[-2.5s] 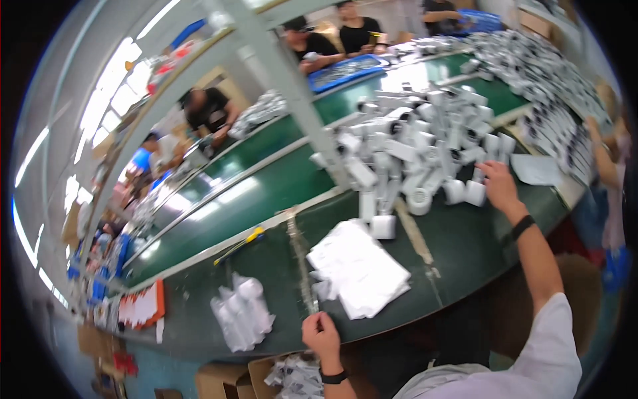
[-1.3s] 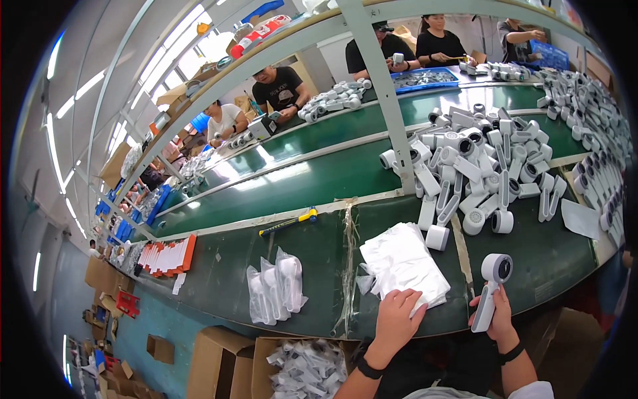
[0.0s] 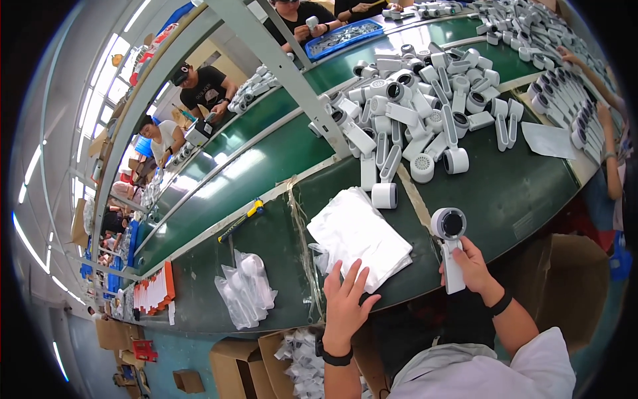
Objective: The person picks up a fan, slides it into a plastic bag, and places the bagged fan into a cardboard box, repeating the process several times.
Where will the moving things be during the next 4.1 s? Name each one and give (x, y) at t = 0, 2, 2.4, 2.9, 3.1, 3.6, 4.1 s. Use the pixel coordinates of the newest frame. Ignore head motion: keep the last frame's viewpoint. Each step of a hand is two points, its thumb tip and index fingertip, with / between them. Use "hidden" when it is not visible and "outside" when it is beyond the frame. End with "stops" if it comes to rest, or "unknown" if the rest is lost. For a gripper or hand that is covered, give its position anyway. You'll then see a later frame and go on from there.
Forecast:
white handheld fan: (451, 242) (452, 252) (437, 255) (428, 236) (428, 239) (433, 238) (433, 301)
left hand: (372, 294)/(367, 272) (375, 278)/(370, 273) (379, 267)/(376, 263) (363, 270)/(365, 267) (361, 268)/(362, 265) (385, 270)/(379, 263) (392, 275)/(383, 259)
right hand: (454, 248)/(446, 242) (445, 274)/(444, 256) (426, 283)/(428, 263) (410, 265)/(420, 250) (413, 267)/(422, 252) (416, 265)/(426, 251) (448, 308)/(436, 257)

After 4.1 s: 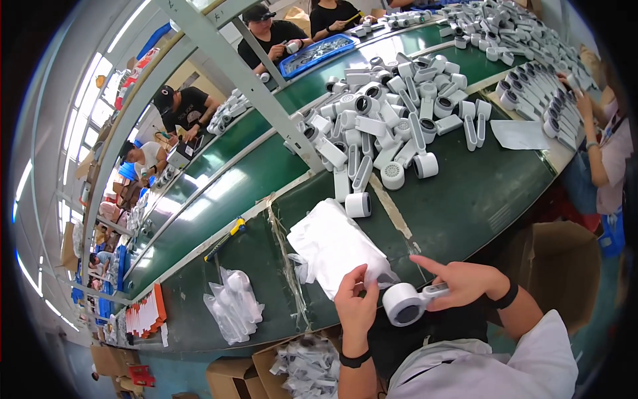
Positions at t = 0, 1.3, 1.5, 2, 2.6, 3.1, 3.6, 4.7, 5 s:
white handheld fan: (414, 300) (377, 264) (377, 263) (373, 270) (383, 256) (326, 299) (209, 342) (217, 320) (219, 321)
clear plastic bag: (349, 254) (369, 261) (371, 262) (370, 265) (386, 263) (336, 302) (209, 342) (218, 324) (220, 324)
left hand: (372, 280)/(362, 266) (387, 297)/(395, 290) (370, 296)/(374, 287) (380, 291)/(382, 286) (372, 295)/(359, 278) (342, 326)/(339, 300) (226, 350)/(214, 349) (257, 310)/(233, 306) (255, 311)/(232, 310)
right hand: (430, 306)/(413, 258) (392, 280)/(401, 238) (389, 283)/(399, 240) (390, 287)/(395, 235) (386, 274)/(383, 257) (385, 294)/(379, 288) (391, 288)/(390, 283) (398, 283)/(397, 281) (397, 284)/(397, 282)

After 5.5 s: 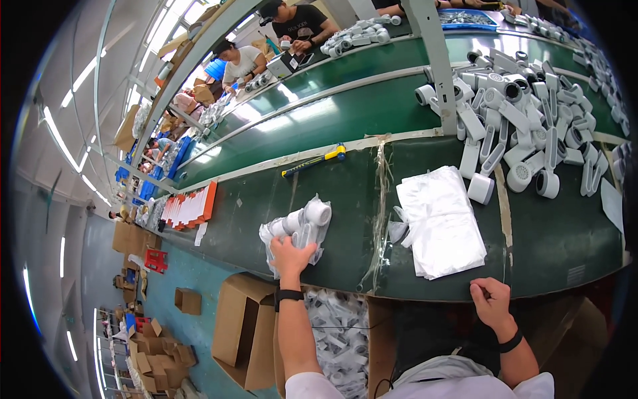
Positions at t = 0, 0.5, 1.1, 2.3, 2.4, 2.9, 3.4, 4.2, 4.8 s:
bunch of bagged fans: (301, 232) (301, 231) (299, 238) (307, 383) (308, 382) (321, 376) (309, 367) hidden hidden
left hand: (313, 246)/(289, 239) (314, 244)/(291, 238) (312, 254)/(292, 245) (316, 382)/(311, 392) (318, 380)/(315, 390) (322, 378)/(324, 387) (276, 377)/(274, 378) (372, 256)/(370, 251) (372, 255)/(373, 251)
right hand: (473, 286)/(473, 284) (477, 283)/(477, 282) (479, 281)/(479, 281) (508, 255)/(508, 251) (510, 252)/(510, 248) (517, 248)/(518, 243) (504, 265)/(503, 263) (552, 224)/(556, 210) (557, 174)/(554, 165)

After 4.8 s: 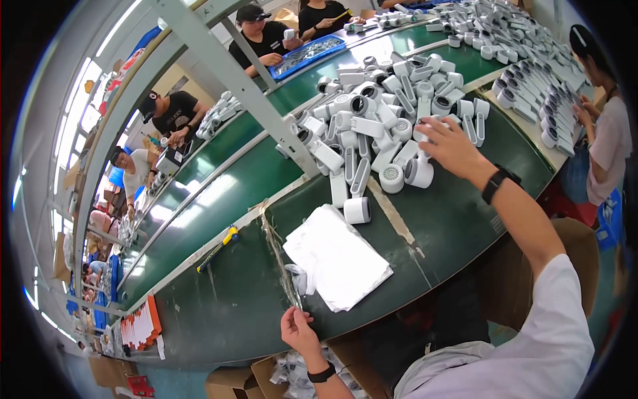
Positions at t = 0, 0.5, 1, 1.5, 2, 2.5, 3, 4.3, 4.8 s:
white handheld fan: (421, 165) (435, 244) (414, 266) (372, 246) (377, 232) (400, 240) (367, 230) (370, 304) (368, 280)
left hand: (296, 310)/(296, 307) (364, 298)/(360, 288) (350, 291)/(348, 289) (358, 283)/(349, 276) (332, 281)/(326, 273) (340, 277)/(333, 269) (332, 271)/(327, 264) (334, 280)/(327, 270) (336, 282)/(331, 272)
right hand: (434, 151)/(426, 145) (442, 252)/(435, 245) (422, 285)/(415, 272) (366, 286)/(372, 252) (377, 263)/(384, 238) (396, 272)/(400, 243) (371, 267)/(379, 232) (394, 316)/(375, 270) (387, 295)/(372, 260)

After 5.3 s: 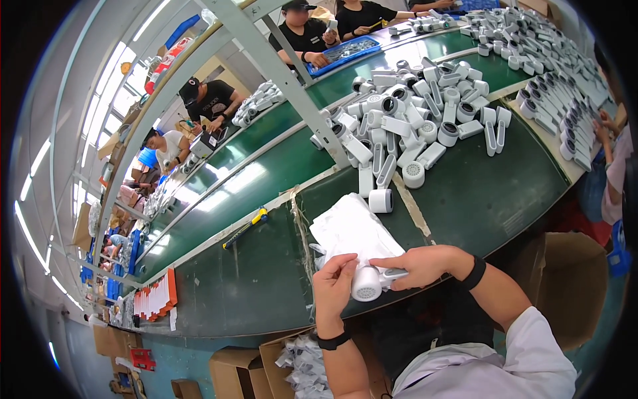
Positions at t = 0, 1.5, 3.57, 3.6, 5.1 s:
white handheld fan: (377, 280) (349, 270) (273, 282) stops
clear plastic bag: (358, 239) (346, 269) (273, 281) stops
white handheld fan: (382, 189) (382, 189) (400, 239) (397, 240) (408, 281)
left hand: (353, 262)/(352, 255) (368, 290)/(363, 272) (378, 273)/(373, 267) (379, 272)/(374, 266) (375, 262)/(375, 258)
right hand: (396, 289)/(371, 257) (378, 281)/(369, 267) (394, 268)/(399, 248) (389, 269)/(395, 249) (421, 285)/(405, 244)

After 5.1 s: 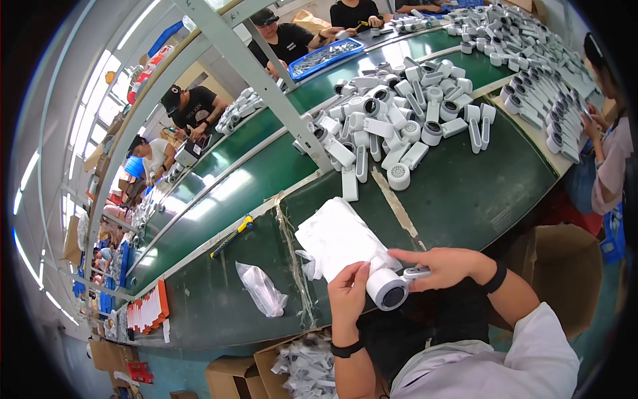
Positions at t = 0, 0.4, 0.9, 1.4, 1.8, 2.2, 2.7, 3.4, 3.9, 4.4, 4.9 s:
white handheld fan: (397, 284) (386, 269) (396, 247) (353, 273) (275, 307) (245, 309) (248, 299) stops
clear plastic bag: (345, 241) (346, 244) (394, 252) (350, 272) (285, 307) (242, 309) (245, 299) stops
white handheld fan: (405, 168) (405, 168) (405, 168) (405, 168) (405, 168) (405, 168) (405, 168) (403, 179) (415, 235) (408, 252) (406, 254)
left hand: (362, 266)/(362, 262) (366, 271)/(363, 266) (410, 305)/(410, 292) (378, 292)/(368, 272) (306, 320)/(292, 309) (258, 321)/(243, 322) (263, 320)/(250, 318) (365, 280)/(361, 273) (362, 278)/(353, 268) (358, 277)/(353, 273) (354, 274)/(351, 273)
right hand: (411, 287)/(392, 246) (400, 273)/(392, 247) (404, 261)/(397, 238) (386, 274)/(377, 260) (381, 296)/(377, 289) (391, 285)/(391, 281) (409, 254)/(406, 244) (417, 179)/(408, 166) (414, 251)/(413, 237) (407, 270)/(406, 257) (406, 273)/(405, 259)

